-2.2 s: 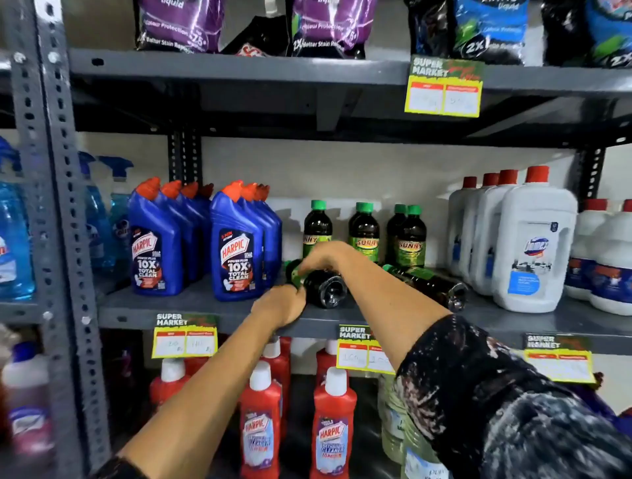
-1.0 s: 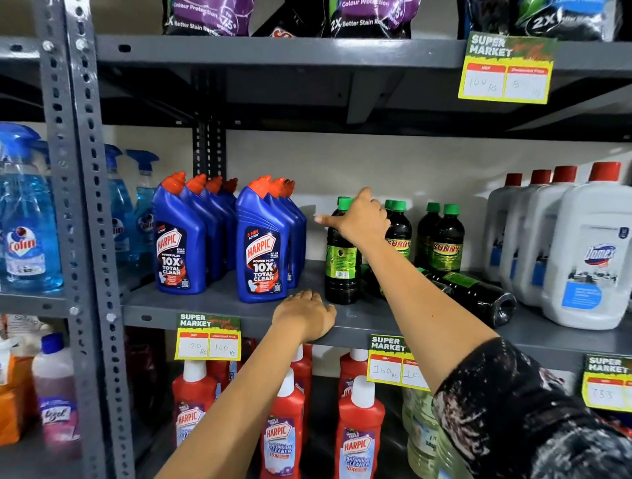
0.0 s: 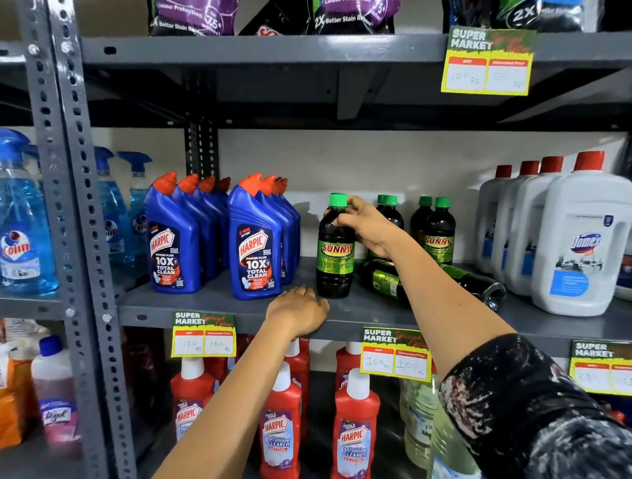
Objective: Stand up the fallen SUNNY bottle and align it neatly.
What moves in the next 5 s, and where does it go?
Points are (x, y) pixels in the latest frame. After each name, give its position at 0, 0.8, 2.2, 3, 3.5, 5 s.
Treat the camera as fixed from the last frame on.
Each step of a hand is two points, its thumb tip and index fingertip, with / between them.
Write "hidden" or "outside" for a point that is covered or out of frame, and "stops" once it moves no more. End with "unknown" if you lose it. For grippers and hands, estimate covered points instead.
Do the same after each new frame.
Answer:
dark SUNNY bottle with green cap: (385, 281) (390, 264) (406, 256) (413, 254) (405, 255) (405, 255)
dark SUNNY bottle with green cap: (472, 286) (472, 286) (472, 286) (472, 286) (460, 286) (456, 254)
left hand: (322, 299)/(308, 291) (341, 295)/(319, 293) (322, 300)/(315, 316) (324, 304)/(316, 314) stops
right hand: (334, 226)/(330, 207) (367, 272)/(384, 248) (404, 197)/(395, 191) (404, 192)/(395, 199) (439, 302)/(446, 273) (451, 234)/(452, 222)

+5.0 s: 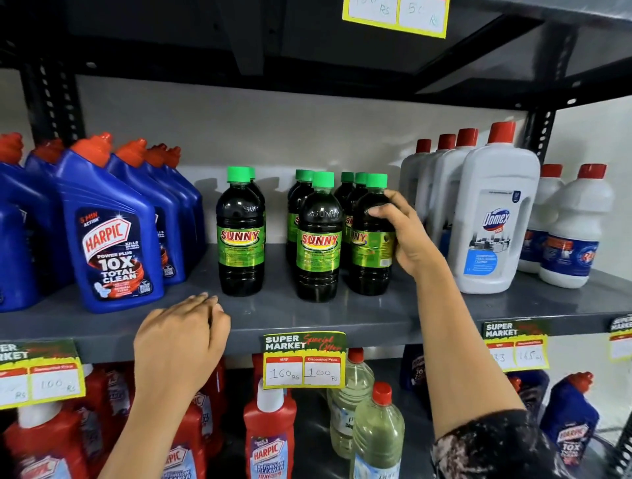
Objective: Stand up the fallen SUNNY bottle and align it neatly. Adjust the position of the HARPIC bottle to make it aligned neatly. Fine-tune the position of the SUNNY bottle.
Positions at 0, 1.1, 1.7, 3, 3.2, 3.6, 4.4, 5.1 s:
blue HARPIC bottle: (12, 247) (12, 247) outside outside outside outside outside outside
left hand: (215, 311)/(208, 321) (214, 311)/(214, 313) (34, 288)/outside (37, 293)/outside (42, 294)/outside (44, 292)/outside (165, 304)/(133, 267) (270, 291)/(221, 258)
right hand: (369, 214)/(370, 199) (417, 217)/(412, 190) (164, 277)/(171, 243) (116, 317)/(141, 265) (118, 317)/(143, 266) (121, 316)/(153, 265) (269, 304)/(296, 290) (285, 289)/(331, 255)

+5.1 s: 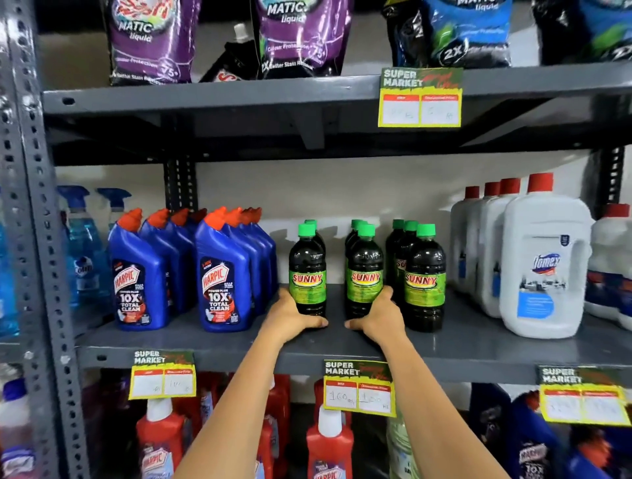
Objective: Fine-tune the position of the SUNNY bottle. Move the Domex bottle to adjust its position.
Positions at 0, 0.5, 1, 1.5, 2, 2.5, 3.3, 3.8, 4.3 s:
left hand: (330, 324)/(290, 296) (329, 327)/(295, 296) (329, 327)/(301, 300) (324, 318)/(280, 286) (397, 326)/(337, 295) (377, 324)/(340, 297) (390, 316)/(368, 300) (562, 333)/(529, 308) (557, 331)/(531, 307)
right hand: (342, 324)/(382, 295) (345, 326)/(383, 294) (347, 326)/(379, 297) (366, 334)/(389, 312) (404, 322)/(442, 293) (407, 326)/(438, 299) (476, 340)/(485, 328) outside (630, 328)/outside

